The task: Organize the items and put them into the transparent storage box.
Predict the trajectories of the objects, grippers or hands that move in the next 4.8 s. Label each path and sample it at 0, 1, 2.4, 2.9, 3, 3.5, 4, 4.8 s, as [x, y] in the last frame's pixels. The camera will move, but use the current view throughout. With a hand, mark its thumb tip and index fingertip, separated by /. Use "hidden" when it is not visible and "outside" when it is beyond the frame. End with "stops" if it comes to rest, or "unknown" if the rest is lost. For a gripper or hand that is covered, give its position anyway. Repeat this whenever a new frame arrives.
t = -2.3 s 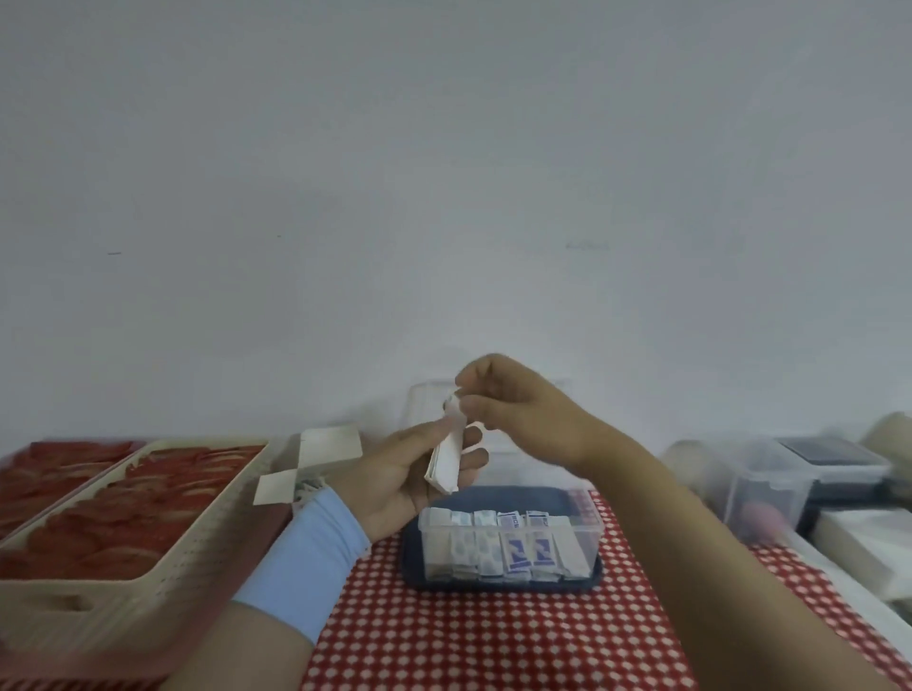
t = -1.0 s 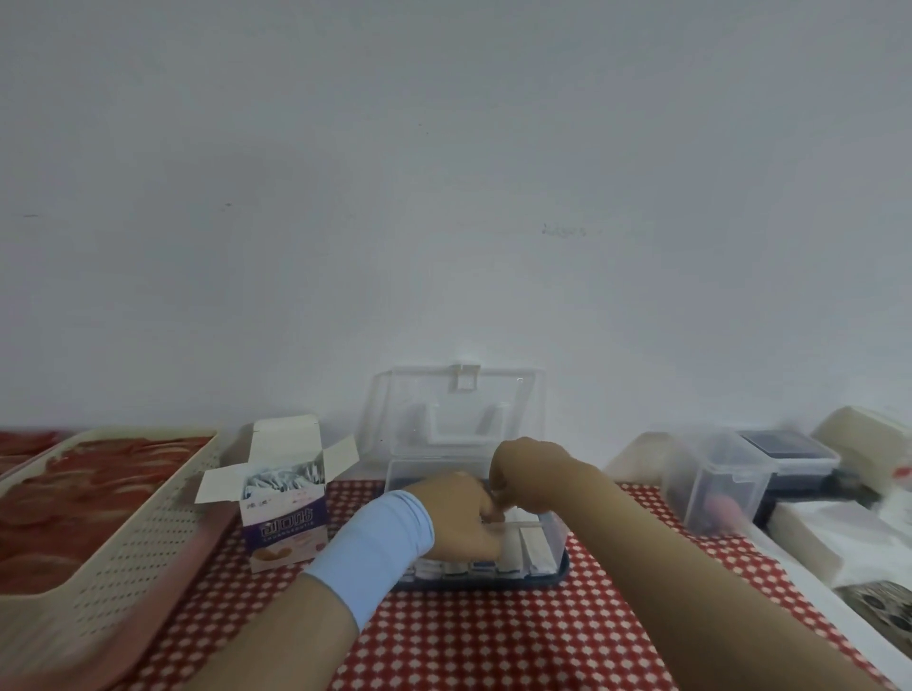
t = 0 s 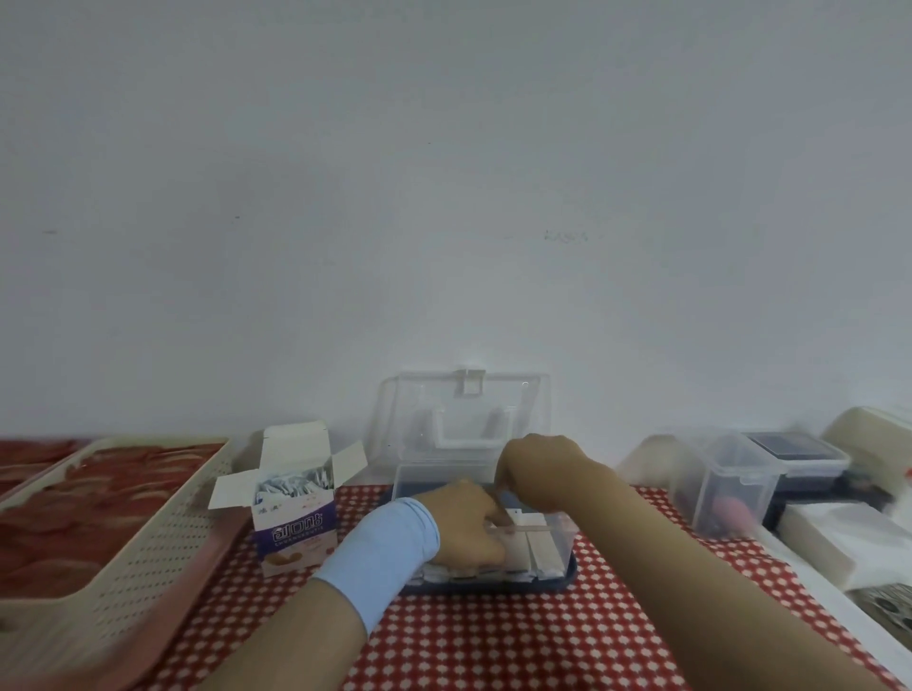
stack of blue-and-white wrapped bandages: hidden hidden [281, 448] [284, 465] [292, 465] [347, 456] [440, 476] [545, 526]
left hand: [502, 546]/[497, 549] [251, 468]/[281, 452] [305, 455]/[290, 458] [302, 434]/[319, 444] unknown
right hand: [515, 483]/[502, 487] [290, 475]/[311, 477] [299, 447]/[288, 431] [313, 433]/[298, 430] [318, 433]/[301, 425] [330, 520]/[363, 475] [457, 435]/[442, 426] [533, 492]/[531, 486]

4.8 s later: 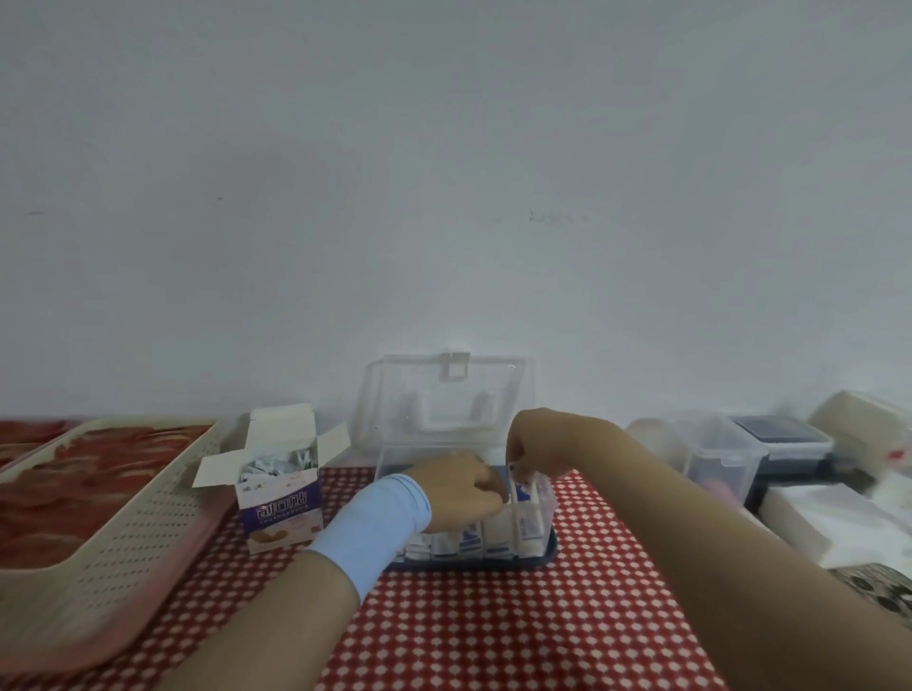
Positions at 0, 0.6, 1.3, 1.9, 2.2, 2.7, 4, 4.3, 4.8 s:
stack of blue-and-white wrapped bandages: hidden hidden hidden hidden hidden hidden [257, 411] [227, 403] [227, 408]
left hand: [496, 498]/[508, 507] [524, 521]/[520, 526] [495, 519]/[496, 508] [485, 527]/[468, 544] [474, 505]/[484, 495] [278, 442]/[291, 433] [264, 416]/[258, 428] [230, 397]/[232, 394] [229, 400]/[230, 402]
right hand: [515, 473]/[515, 467] [519, 484]/[527, 489] [504, 469]/[514, 477] [494, 475]/[499, 480] [500, 445]/[476, 449] [348, 416]/[333, 416] [288, 409]/[282, 404] [285, 449]/[312, 449] [285, 425]/[301, 445]

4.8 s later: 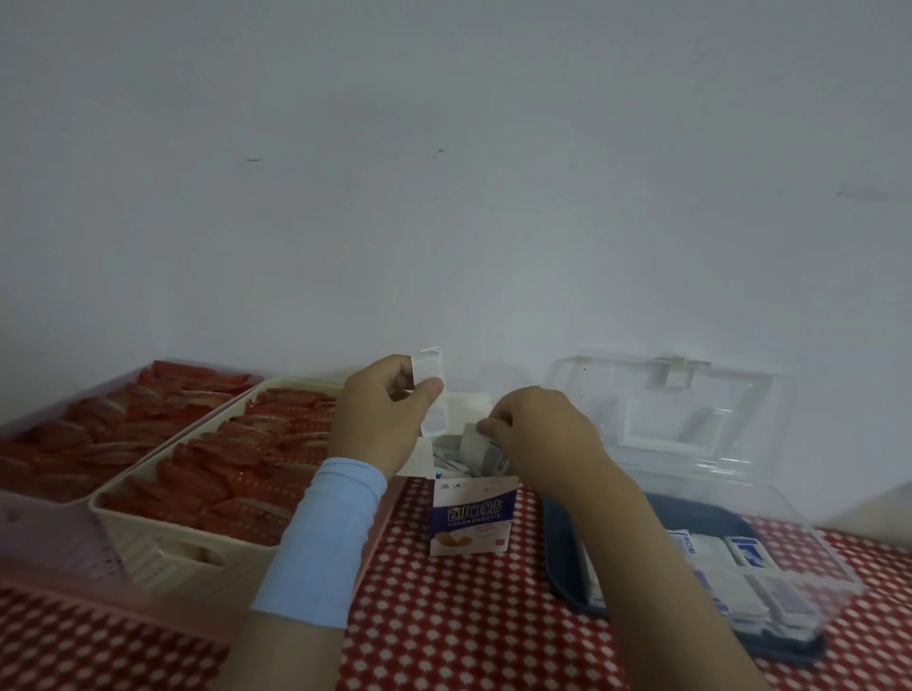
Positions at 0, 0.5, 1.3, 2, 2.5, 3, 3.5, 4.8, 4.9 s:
stack of blue-and-white wrapped bandages: [430, 390] [427, 390] [453, 429] [470, 421] [494, 415] [535, 437] [682, 473] [791, 517] [771, 536]
left hand: [432, 382]/[436, 384] [428, 376]/[440, 372] [458, 422]/[451, 432] [462, 387]/[486, 392] [480, 377]/[516, 387] [522, 392]/[551, 407] [636, 421]/[650, 437] [731, 499]/[716, 503] [719, 500]/[711, 511]
right hand: [481, 417]/[495, 443] [499, 383]/[499, 398] [511, 392]/[498, 397] [485, 378]/[477, 391] [488, 369]/[487, 336] [503, 505]/[539, 457] [623, 552]/[666, 492] [770, 459]/[758, 474] [750, 482]/[741, 492]

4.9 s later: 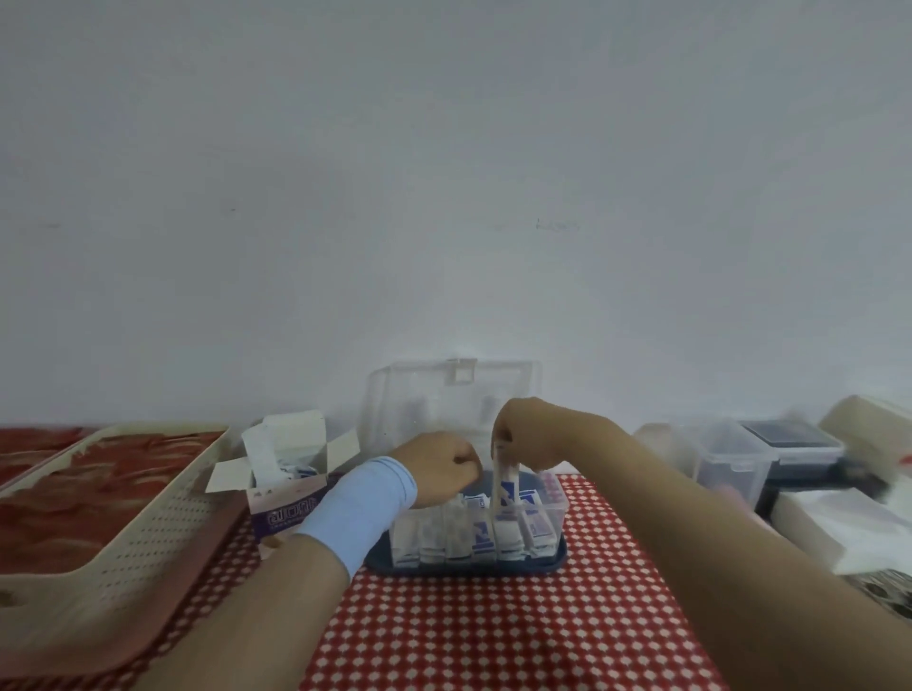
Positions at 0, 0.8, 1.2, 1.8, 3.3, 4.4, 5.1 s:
stack of blue-and-white wrapped bandages: [504, 482] [504, 517] stops
stack of white wrapped bandages with blue print: hidden hidden hidden hidden [279, 444] [220, 419] [230, 430]
left hand: [473, 463]/[478, 473] [499, 533]/[488, 547] [435, 459]/[463, 456] [261, 466]/[281, 454] [273, 426]/[276, 427] [234, 410]/[228, 415] [245, 420]/[232, 430]
right hand: [509, 445]/[507, 455] [508, 478]/[509, 475] [480, 424]/[471, 433] [315, 442]/[304, 442] [288, 408]/[281, 410] [275, 467]/[286, 462] [279, 450]/[281, 454]

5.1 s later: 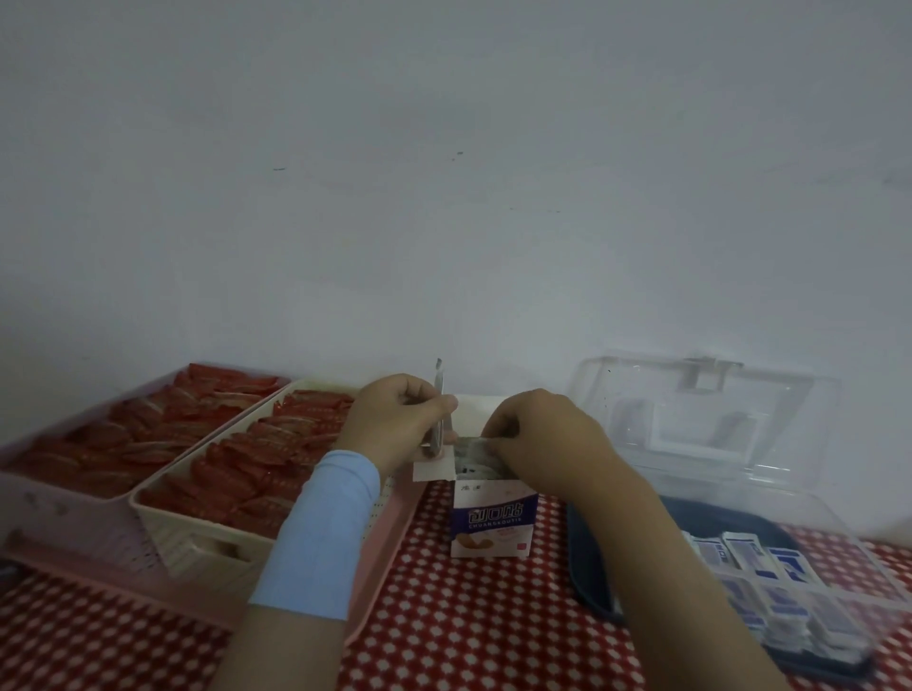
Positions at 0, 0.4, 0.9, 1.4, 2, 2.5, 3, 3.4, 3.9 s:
stack of white wrapped bandages with blue print: [437, 407] [436, 386] [497, 415] [486, 405] [480, 413] [502, 446] [599, 470] [717, 473] [854, 497]
left hand: [453, 399]/[440, 408] [448, 374]/[436, 385] [489, 389]/[514, 394] [486, 381]/[512, 399] [496, 391]/[499, 402] [513, 419]/[537, 426] [610, 442]/[619, 443] [707, 443]/[712, 440] [855, 475]/[858, 474]
right hand: [483, 438]/[482, 442] [531, 367]/[513, 364] [504, 374]/[485, 361] [461, 476]/[492, 429] [461, 473]/[488, 430] [526, 404]/[509, 402] [607, 422]/[620, 403] [681, 563]/[728, 501] [851, 445]/[813, 430]

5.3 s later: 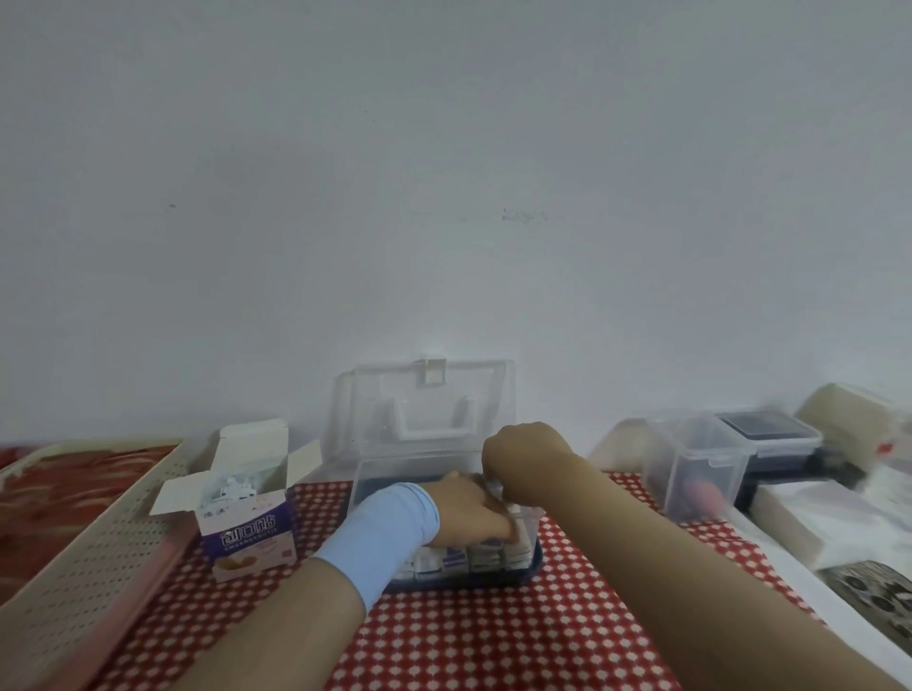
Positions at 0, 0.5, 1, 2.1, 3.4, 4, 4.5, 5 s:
stack of blue-and-white wrapped bandages: hidden hidden hidden hidden hidden hidden [235, 478] [252, 417]
left hand: [525, 530]/[506, 542] [502, 527]/[487, 532] [478, 543]/[483, 522] [476, 557]/[468, 560] [223, 481]/[238, 465] [204, 476]/[235, 459] [227, 473]/[225, 489] [200, 423]/[219, 417]
right hand: [507, 479]/[499, 473] [499, 471]/[498, 472] [484, 474]/[484, 483] [474, 489]/[467, 486] [261, 465]/[252, 467] [238, 481]/[225, 483] [242, 461]/[238, 465] [283, 390]/[276, 391]

